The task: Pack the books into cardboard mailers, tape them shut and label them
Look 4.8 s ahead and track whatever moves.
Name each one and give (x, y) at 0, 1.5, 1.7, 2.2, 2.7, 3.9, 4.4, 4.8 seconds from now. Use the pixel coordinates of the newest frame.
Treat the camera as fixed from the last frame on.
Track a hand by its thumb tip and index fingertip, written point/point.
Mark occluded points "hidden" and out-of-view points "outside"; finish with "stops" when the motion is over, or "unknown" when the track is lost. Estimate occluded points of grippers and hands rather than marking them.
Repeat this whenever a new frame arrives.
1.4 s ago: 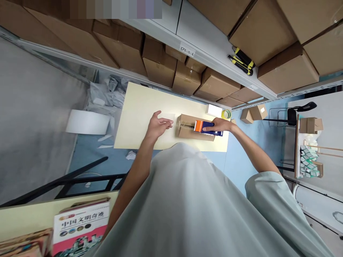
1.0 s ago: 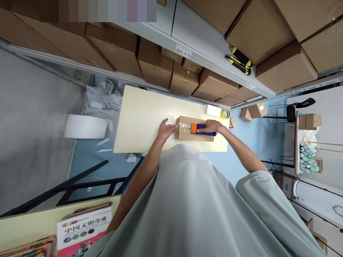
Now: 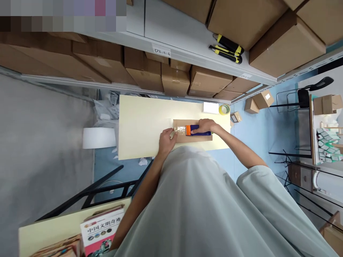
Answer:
left hand: (177, 133)/(176, 130) (173, 125)/(173, 128) (170, 124)/(171, 125) (178, 128)/(176, 127) (180, 129)/(176, 132) (171, 128)/(171, 128) (171, 126)/(168, 122) (171, 127)/(169, 123)

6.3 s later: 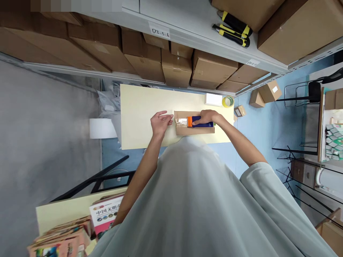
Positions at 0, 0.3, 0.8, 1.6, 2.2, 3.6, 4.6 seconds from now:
blue and orange tape dispenser: (200, 121) (200, 121) (200, 120) (206, 123) (233, 124) (197, 5) (190, 20)
left hand: (172, 115)/(167, 112) (171, 114)/(169, 113) (183, 119)/(181, 115) (199, 136)/(189, 116) (200, 135)/(190, 116) (188, 118)/(187, 119) (193, 134)/(189, 137)
right hand: (191, 127)/(200, 122) (191, 128)/(201, 122) (192, 123)/(203, 116) (200, 126)/(206, 120) (226, 126)/(234, 128) (196, 32)/(200, 22) (190, 135)/(189, 132)

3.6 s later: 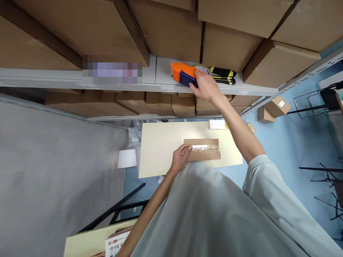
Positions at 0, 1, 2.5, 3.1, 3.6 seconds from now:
left hand: (192, 147)/(192, 147) (194, 163)/(193, 165) (183, 151)/(183, 151) (187, 152)/(188, 151) (194, 150)/(186, 148)
right hand: (191, 86)/(194, 78) (190, 165)/(191, 161) (205, 149)/(203, 147) (204, 151)/(203, 149) (210, 149)/(218, 143)

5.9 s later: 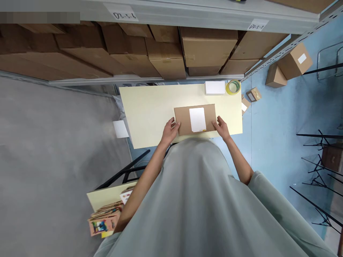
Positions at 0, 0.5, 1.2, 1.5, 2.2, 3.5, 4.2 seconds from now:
brown cardboard mailer box: (196, 119) (197, 111) (197, 113) (197, 113) (197, 113) (197, 119) (197, 119)
left hand: (180, 122)/(175, 117) (177, 114)/(176, 111) (202, 131)/(200, 116) (200, 129)/(200, 120) (200, 128)/(199, 115) (185, 131)/(180, 125) (202, 100)/(196, 88)
right hand: (212, 120)/(216, 115) (220, 110)/(218, 108) (200, 125)/(196, 116) (204, 122)/(204, 111) (200, 125)/(197, 114) (216, 132)/(214, 125) (218, 100)/(217, 94)

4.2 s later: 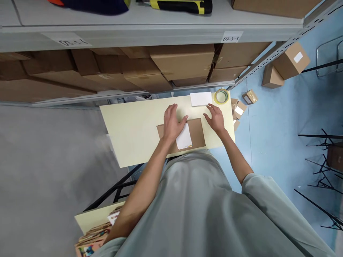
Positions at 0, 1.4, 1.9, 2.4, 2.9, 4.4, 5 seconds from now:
white adhesive label: (201, 99) (201, 99) (196, 94) (179, 100) (180, 100) (154, 107) (162, 160)
left hand: (186, 116)/(178, 104) (197, 108)/(196, 95) (198, 101)/(194, 89) (176, 104)/(173, 101) unknown
right hand: (204, 114)/(204, 107) (211, 102)/(208, 104) (199, 98)/(194, 92) (194, 105)/(193, 103) (194, 106)/(194, 102) (194, 105)/(194, 103) (181, 129)/(182, 127)

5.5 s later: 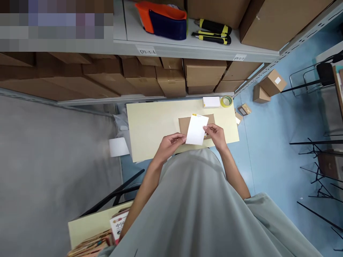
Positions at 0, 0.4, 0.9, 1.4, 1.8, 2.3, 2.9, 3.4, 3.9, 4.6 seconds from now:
white adhesive label: (197, 129) (194, 132) (187, 135) (185, 135) (180, 148) (182, 151) (190, 144) (201, 131) (185, 136) (194, 136)
white label backing paper: hidden hidden hidden hidden hidden (171, 141) (163, 144) (78, 133) hidden hidden
left hand: (188, 138)/(187, 139) (185, 149)/(183, 150) (176, 153)/(175, 154) (175, 150)/(174, 152) (178, 148)/(179, 151) (175, 152)/(175, 155) (145, 144)/(146, 145) (89, 139)/(91, 137) unknown
right hand: (202, 127)/(204, 129) (201, 130)/(203, 131) (193, 132)/(196, 134) (191, 131)/(194, 131) (180, 150)/(181, 150) (188, 151)/(187, 153) (206, 143)/(205, 143) (201, 138)/(202, 138) (192, 143)/(192, 144) (199, 145)/(198, 147)

